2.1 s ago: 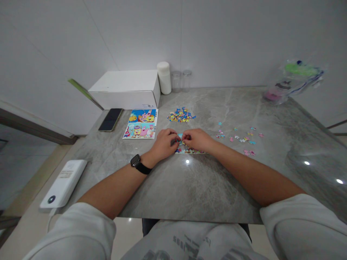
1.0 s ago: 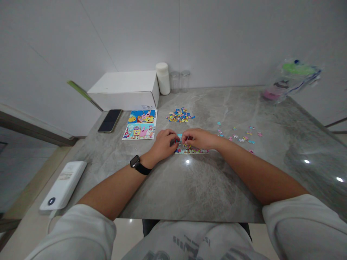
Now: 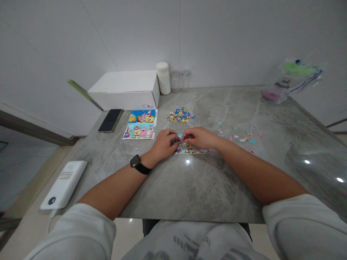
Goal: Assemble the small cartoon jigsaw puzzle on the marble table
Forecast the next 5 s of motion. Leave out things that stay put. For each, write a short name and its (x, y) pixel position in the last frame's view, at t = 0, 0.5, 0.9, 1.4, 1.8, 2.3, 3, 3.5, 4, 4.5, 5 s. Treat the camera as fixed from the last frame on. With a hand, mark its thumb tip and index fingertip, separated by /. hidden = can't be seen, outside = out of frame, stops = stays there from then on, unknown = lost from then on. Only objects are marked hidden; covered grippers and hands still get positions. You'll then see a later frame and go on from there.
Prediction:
left hand: (177, 143)/(180, 141) (181, 145)/(182, 144) (182, 145)/(181, 145) (182, 146)/(183, 145) (183, 149)/(183, 148) (185, 153)/(184, 150) (185, 153)/(186, 149) (185, 152)/(185, 150) (183, 147)/(185, 146) (182, 143)/(183, 144) (181, 142)/(181, 143)
right hand: (186, 142)/(182, 142) (189, 141)/(184, 142) (187, 143)/(184, 143) (188, 147)/(186, 147) (188, 146)/(187, 147) (189, 146)/(188, 147) (187, 146)/(187, 146) (189, 145)/(188, 145) (239, 99)/(238, 102) (257, 129)/(253, 129) (255, 133)/(251, 132)

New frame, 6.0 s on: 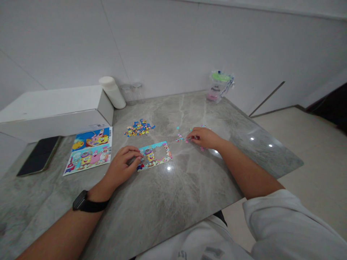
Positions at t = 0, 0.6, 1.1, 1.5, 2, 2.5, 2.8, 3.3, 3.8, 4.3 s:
small light blue jigsaw puzzle piece: hidden hidden hidden hidden hidden hidden (195, 129) (192, 130) (154, 131) (140, 151)
left hand: (140, 157)/(142, 158) (140, 157)/(142, 158) (140, 157)/(143, 158) (140, 157)/(143, 157) (140, 157)/(142, 157) (140, 157)/(142, 155) (140, 156)/(141, 153) (135, 154)/(136, 147) (137, 154)/(139, 150) (138, 155)/(137, 154)
right hand: (193, 139)/(188, 139) (187, 142)/(183, 142) (185, 143)/(183, 142) (189, 141)/(188, 141) (191, 142)/(189, 144) (205, 125)/(203, 125) (198, 130)/(196, 129) (194, 132)/(192, 131) (156, 132)/(155, 132) (140, 150)/(141, 150)

